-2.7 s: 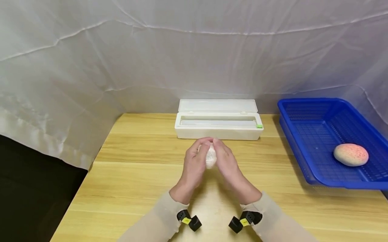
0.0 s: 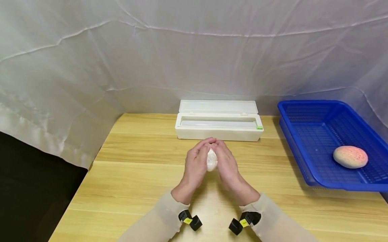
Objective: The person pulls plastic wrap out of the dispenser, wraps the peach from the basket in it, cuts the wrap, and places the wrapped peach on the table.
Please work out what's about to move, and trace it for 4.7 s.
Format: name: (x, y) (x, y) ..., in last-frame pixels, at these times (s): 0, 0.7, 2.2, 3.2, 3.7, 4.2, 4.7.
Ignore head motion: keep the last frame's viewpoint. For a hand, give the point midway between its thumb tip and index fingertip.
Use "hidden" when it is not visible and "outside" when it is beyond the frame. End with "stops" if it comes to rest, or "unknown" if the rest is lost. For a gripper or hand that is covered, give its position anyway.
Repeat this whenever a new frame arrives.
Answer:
pink and cream peach in plastic wrap: (212, 158) (211, 153) (221, 148) (220, 151) (216, 143) (212, 152) (210, 148)
right hand: (213, 144) (213, 142) (223, 138) (225, 138) (221, 135) (214, 138) (210, 149)

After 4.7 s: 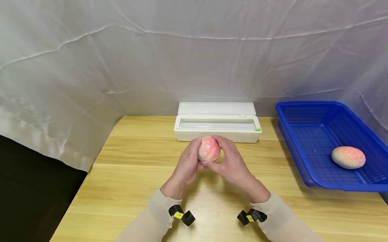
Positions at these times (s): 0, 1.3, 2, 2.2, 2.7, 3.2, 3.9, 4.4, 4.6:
right hand: (208, 150) (204, 150) (209, 146) (211, 143) (209, 147) (214, 142) stops

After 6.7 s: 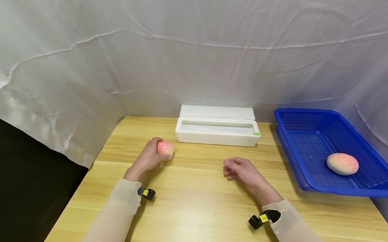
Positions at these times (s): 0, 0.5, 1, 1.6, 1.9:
pink and cream peach in plastic wrap: (165, 150) (154, 148) (157, 149) (154, 148) (154, 148)
left hand: (166, 148) (156, 146) (157, 145) (161, 132) (175, 128)
right hand: (226, 163) (226, 163) (226, 164) (251, 141) (260, 132)

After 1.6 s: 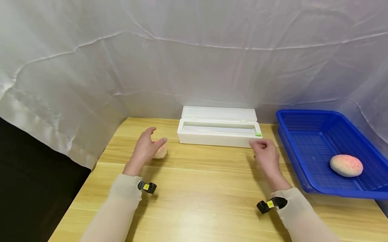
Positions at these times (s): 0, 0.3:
left hand: (162, 133) (176, 129)
right hand: (253, 142) (262, 133)

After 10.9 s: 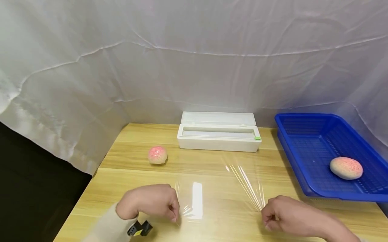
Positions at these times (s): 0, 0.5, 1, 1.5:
left hand: (175, 221) (178, 225) (176, 229) (187, 201)
right hand: (268, 228) (267, 234) (268, 238) (253, 206)

